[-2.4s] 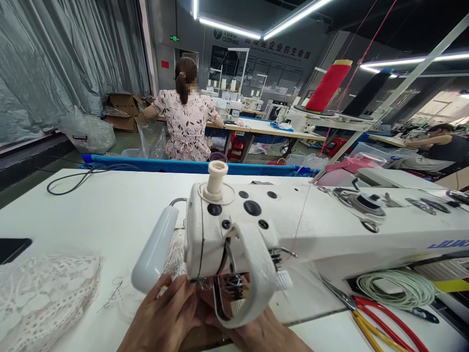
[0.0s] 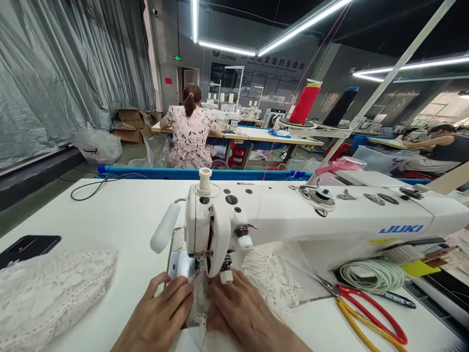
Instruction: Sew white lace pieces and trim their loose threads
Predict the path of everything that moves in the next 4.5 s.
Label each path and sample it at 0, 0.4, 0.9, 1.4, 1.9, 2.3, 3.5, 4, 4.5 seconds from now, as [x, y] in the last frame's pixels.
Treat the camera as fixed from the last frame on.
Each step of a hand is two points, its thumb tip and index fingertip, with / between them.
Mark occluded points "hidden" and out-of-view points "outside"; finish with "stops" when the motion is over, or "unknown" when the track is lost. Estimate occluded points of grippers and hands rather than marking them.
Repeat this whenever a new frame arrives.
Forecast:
white lace piece: [199, 298] [203, 288] [199, 292] [201, 288] [202, 286] [200, 288] [195, 296] [192, 301] [192, 299]
left hand: [186, 306]/[199, 296] [190, 291]/[200, 281] [184, 292]/[196, 292] [186, 296]/[198, 291] [191, 298]/[202, 297] [188, 300]/[200, 301] [190, 280]/[205, 274] [192, 285]/[203, 278] [189, 285]/[201, 279]
right hand: [202, 313]/[210, 297] [199, 319]/[210, 288] [200, 331]/[204, 292] [214, 294]/[207, 302] [212, 299]/[206, 308] [204, 312]/[206, 317] [195, 317]/[206, 284] [206, 340]/[201, 295] [206, 333]/[200, 285]

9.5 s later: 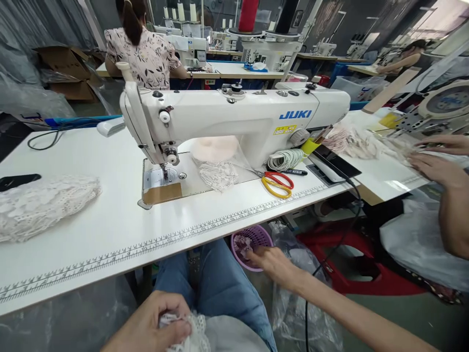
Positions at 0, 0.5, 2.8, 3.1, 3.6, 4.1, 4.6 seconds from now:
white lace piece: [187, 332] [188, 303] [190, 296] [197, 282] [197, 283] [197, 283] [198, 312]
left hand: [199, 320]/[192, 330] [197, 287]/[194, 303] [186, 303]/[191, 303] [193, 297]/[193, 282] [189, 297]/[191, 285] [187, 288]/[193, 270] [200, 300]/[193, 316]
right hand: [256, 268]/[248, 273] [197, 299]/[205, 295] [190, 302]/[188, 300] [218, 279]/[223, 288] [212, 269]/[215, 280] [232, 270]/[237, 280] [200, 320]/[203, 301]

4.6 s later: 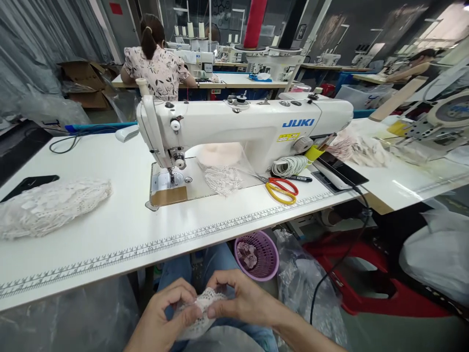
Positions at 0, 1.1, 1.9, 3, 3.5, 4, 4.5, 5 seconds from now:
white lace piece: [199, 313] [195, 316] [194, 315] [192, 317] [186, 314] [190, 312] [191, 314] [165, 308]
left hand: [202, 301]/[195, 318] [202, 320]/[200, 319] [199, 313]/[196, 316] [198, 318]/[193, 321] [193, 305]/[190, 323] [195, 302]/[193, 320] [194, 298]/[191, 314] [172, 289]/[172, 304]
right hand: [201, 320]/[205, 303] [203, 331]/[199, 313] [200, 316]/[206, 310] [198, 316]/[204, 306] [196, 330]/[196, 292] [201, 328]/[202, 314] [192, 314]/[206, 306] [175, 311]/[190, 303]

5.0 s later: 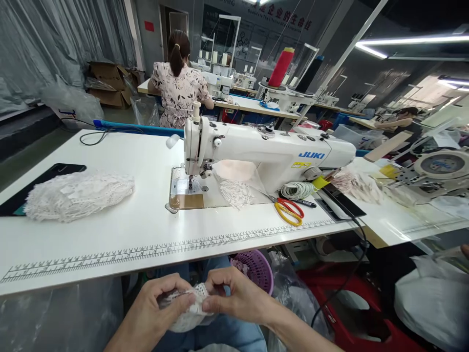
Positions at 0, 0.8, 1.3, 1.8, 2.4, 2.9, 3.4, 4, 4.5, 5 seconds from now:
white lace piece: [189, 309] [175, 284] [175, 204] [178, 198] [180, 187] [182, 184] [176, 181] [179, 180] stops
left hand: [197, 291]/[193, 307] [186, 259]/[183, 270] [192, 195]/[191, 195] unknown
right hand: [200, 313]/[212, 308] [187, 274]/[200, 278] [207, 196]/[202, 198] [196, 206]/[196, 202] [192, 202]/[193, 192] [194, 201]/[194, 191] stops

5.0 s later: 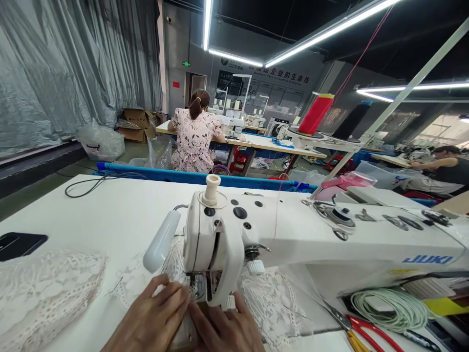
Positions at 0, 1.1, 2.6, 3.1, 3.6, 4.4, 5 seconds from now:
white lace piece: [273, 305] [273, 305] [273, 305] [265, 351] hidden hidden hidden

